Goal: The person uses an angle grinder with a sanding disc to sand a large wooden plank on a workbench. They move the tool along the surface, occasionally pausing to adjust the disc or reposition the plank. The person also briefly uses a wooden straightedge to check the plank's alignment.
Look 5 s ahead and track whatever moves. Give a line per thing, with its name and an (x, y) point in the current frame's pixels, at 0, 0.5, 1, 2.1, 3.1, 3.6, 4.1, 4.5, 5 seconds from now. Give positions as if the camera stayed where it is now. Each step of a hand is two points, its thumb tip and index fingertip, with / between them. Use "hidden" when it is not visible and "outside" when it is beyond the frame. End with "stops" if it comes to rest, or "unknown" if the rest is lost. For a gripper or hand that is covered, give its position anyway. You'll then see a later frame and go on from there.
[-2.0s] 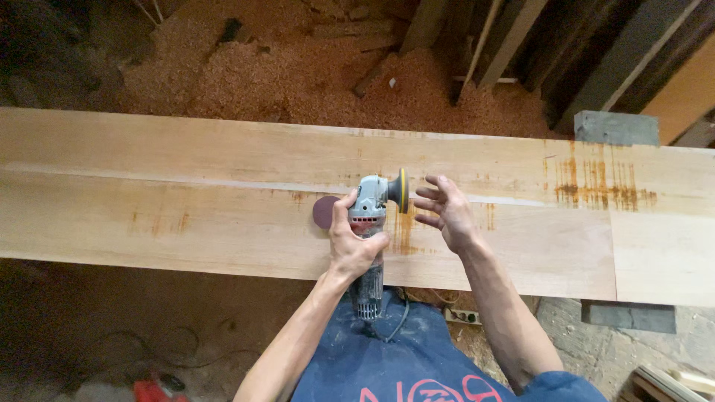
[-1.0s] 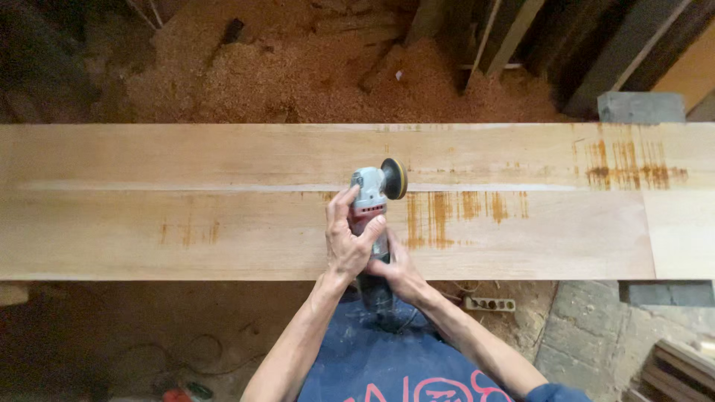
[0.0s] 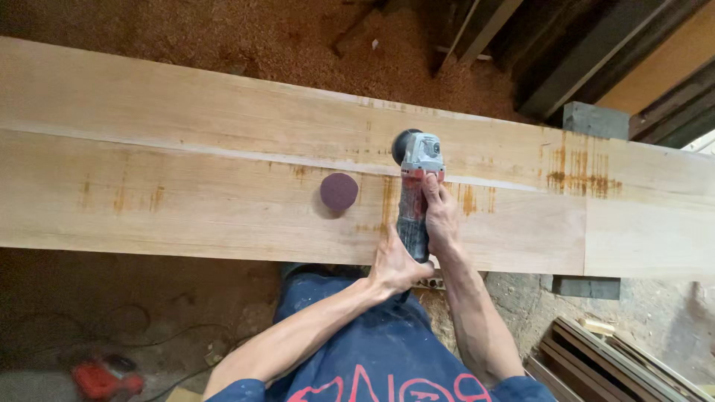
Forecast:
grey and red angle grinder: (417, 201) (415, 207) (457, 194) (418, 182) (295, 179) (335, 191) (299, 196) (295, 211) (405, 180)
yellow-rimmed black sanding pad: (404, 146) (392, 158) (448, 145) (416, 118) (318, 111) (383, 141) (327, 132) (313, 147) (391, 129)
left hand: (436, 266)/(395, 219) (424, 267)/(395, 230) (380, 246)/(383, 223) (420, 183)/(396, 157) (317, 170)/(271, 120) (354, 194)/(332, 131) (320, 193)/(280, 137) (313, 200)/(264, 154) (410, 205)/(376, 179)
right hand: (430, 176)/(413, 185) (394, 199)/(402, 193) (442, 176)/(447, 173) (435, 163)/(420, 151) (352, 183)/(355, 161) (460, 137)/(428, 131) (377, 183)/(383, 172) (318, 252)/(317, 210) (405, 194)/(396, 181)

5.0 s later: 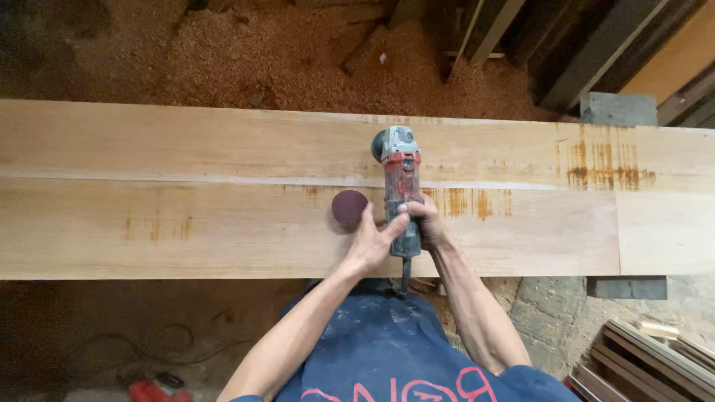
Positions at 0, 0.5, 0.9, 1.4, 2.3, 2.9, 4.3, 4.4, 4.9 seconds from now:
grey and red angle grinder: (402, 192) (394, 193) (370, 207) (305, 230) (303, 239) (294, 239) (299, 237) (309, 233) (332, 209)
yellow-rimmed black sanding pad: (381, 146) (371, 149) (374, 155) (340, 173) (338, 183) (326, 176) (315, 174) stops
sanding pad with purple disc: (350, 208) (350, 208) (350, 208) (350, 208) hidden hidden (365, 172) (360, 163) (372, 150)
left hand: (410, 216)/(375, 195) (412, 231)/(393, 214) (377, 225)/(338, 194) (320, 206)/(294, 172) (317, 211)/(298, 178) (304, 211)/(280, 184) (306, 207)/(278, 182) (322, 207)/(294, 177) (350, 186)/(321, 149)
right hand: (404, 206)/(395, 194) (391, 197)/(392, 182) (359, 221)/(369, 190) (336, 149)/(333, 146) (317, 193)/(314, 166) (330, 239)/(349, 240) (369, 176)/(363, 165) (370, 169)/(363, 156) (399, 140)/(380, 144)

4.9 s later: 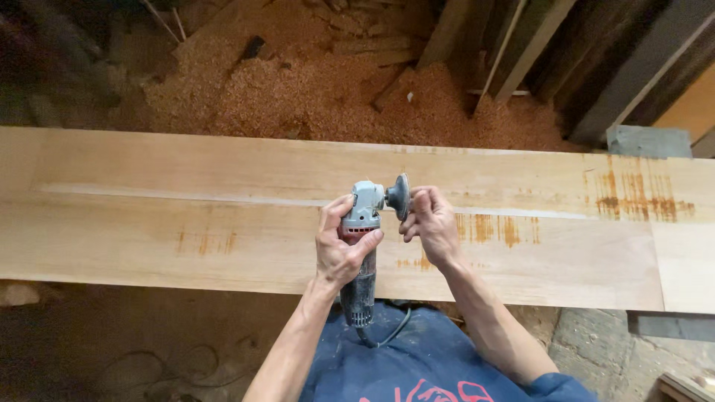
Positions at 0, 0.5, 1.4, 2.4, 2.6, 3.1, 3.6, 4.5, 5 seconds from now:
grey and red angle grinder: (361, 255) (352, 241) (457, 307) (614, 266) (587, 249) (601, 246) (697, 237) (691, 263) outside
sanding pad with purple disc: (399, 197) (398, 192) (507, 262) (621, 209) (586, 198) (584, 198) (674, 196) (668, 216) (710, 249)
left hand: (379, 233)/(352, 198) (371, 226)/(352, 190) (478, 286)/(466, 246) (633, 320)/(591, 268) (614, 305)/(569, 255) (547, 247)/(539, 244) (550, 225)/(531, 198) (587, 232)/(569, 202) (596, 232)/(582, 205)
right hand: (425, 190)/(406, 192) (435, 194)/(405, 200) (468, 319)/(467, 283) (643, 251)/(606, 246) (583, 233)/(568, 238) (590, 231)/(590, 226) (678, 223)/(676, 222) (682, 252)/(686, 248) outside

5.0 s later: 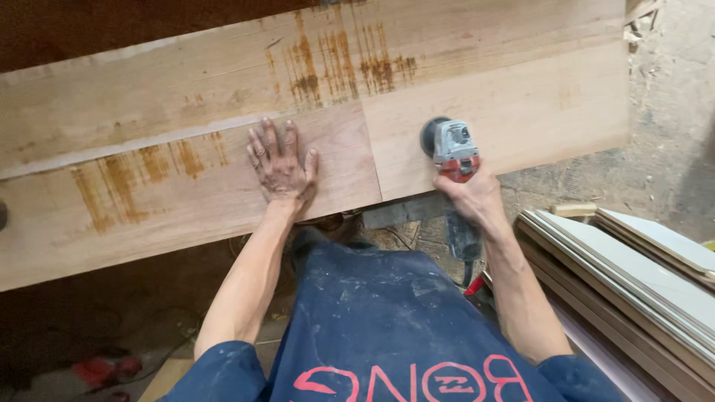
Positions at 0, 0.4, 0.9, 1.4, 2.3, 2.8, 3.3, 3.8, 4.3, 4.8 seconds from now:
grey and red angle grinder: (460, 188) (406, 223) (402, 219) (528, 186) (497, 238) (552, 215) (534, 211) (662, 205) (576, 209) (555, 173)
sanding pad with purple disc: (436, 137) (379, 170) (381, 173) (516, 132) (473, 187) (537, 165) (514, 156) (656, 151) (559, 155) (541, 120)
left hand: (315, 151)/(291, 120) (311, 145)/(296, 119) (327, 146)/(313, 119) (402, 151)/(383, 119) (411, 155)/(393, 126) (410, 156)/(396, 125) (423, 153)/(407, 120) (446, 151)/(424, 113) (435, 149)/(410, 115) (342, 146)/(315, 119)
right hand: (438, 181)/(463, 165) (385, 221)/(415, 195) (386, 223)/(416, 198) (513, 175)/(529, 164) (484, 240)/(502, 211) (535, 207)/(555, 197) (515, 204)/(539, 184) (648, 192)/(653, 185) (561, 207)/(581, 185) (537, 163)/(546, 153)

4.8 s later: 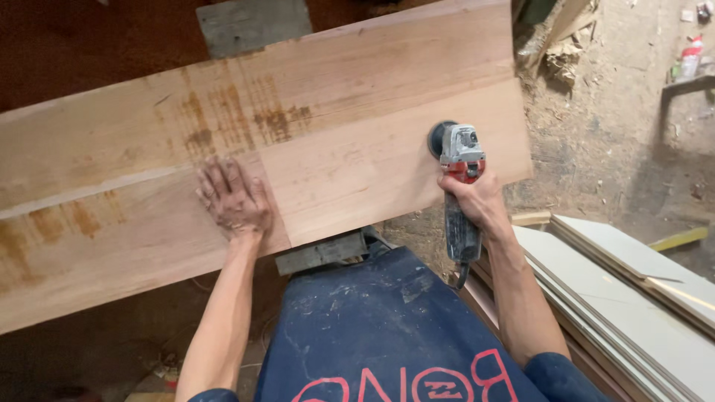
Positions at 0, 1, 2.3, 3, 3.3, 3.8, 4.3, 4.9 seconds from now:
grey and red angle grinder: (463, 190) (510, 154) (387, 136) (429, 147) (461, 168) (551, 185) (464, 207) (543, 216)
sanding pad with purple disc: (442, 140) (488, 104) (351, 90) (400, 96) (442, 115) (546, 134) (446, 156) (535, 164)
left hand: (257, 180)/(226, 156) (274, 174)/(239, 151) (291, 184)/(263, 149) (325, 171)/(298, 137) (337, 166)/(312, 129) (341, 164)/(315, 127) (342, 164)/(316, 128) (345, 167)/(319, 131)
right hand: (442, 182)/(455, 171) (491, 146)/(505, 136) (362, 133)/(378, 114) (412, 146)/(428, 124) (442, 162)/(464, 146) (536, 169)/(546, 163) (448, 207)/(470, 182) (527, 205)/(536, 199)

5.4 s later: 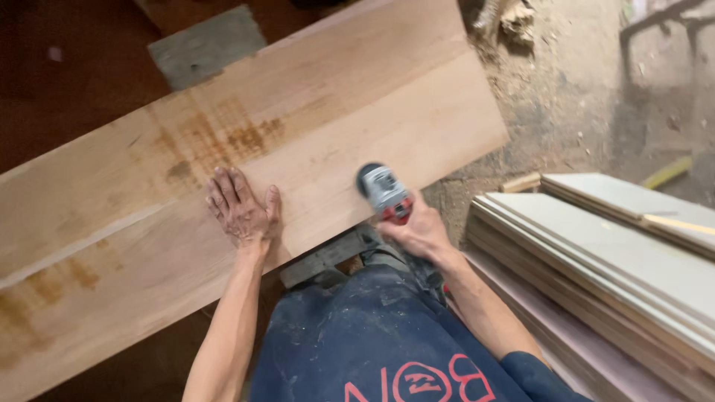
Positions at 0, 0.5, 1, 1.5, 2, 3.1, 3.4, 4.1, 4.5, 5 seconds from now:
grey and red angle grinder: (404, 226) (277, 151) (344, 97) (337, 121) (315, 167) (323, 117) (199, 145) (398, 47) (421, 37) (259, 115)
sanding pad with purple disc: (370, 179) (227, 117) (296, 58) (293, 81) (262, 134) (275, 77) (138, 112) (356, 8) outside (208, 82)
left hand: (274, 190)/(231, 166) (245, 202)/(196, 189) (249, 203)/(201, 187) (246, 203)/(196, 186) (245, 200)/(201, 185) (266, 197)/(220, 177) (253, 194)/(204, 173) (261, 195)/(217, 177) (261, 197)/(216, 179) (267, 194)/(211, 180)
right hand: (380, 230)/(408, 193) (250, 154)/(261, 131) (318, 97)/(324, 81) (313, 123)/(322, 104) (288, 174)/(305, 138) (294, 116)/(309, 93) (171, 153)/(180, 139) (371, 43)/(378, 32) (396, 28)/(403, 12) (232, 118)/(236, 105)

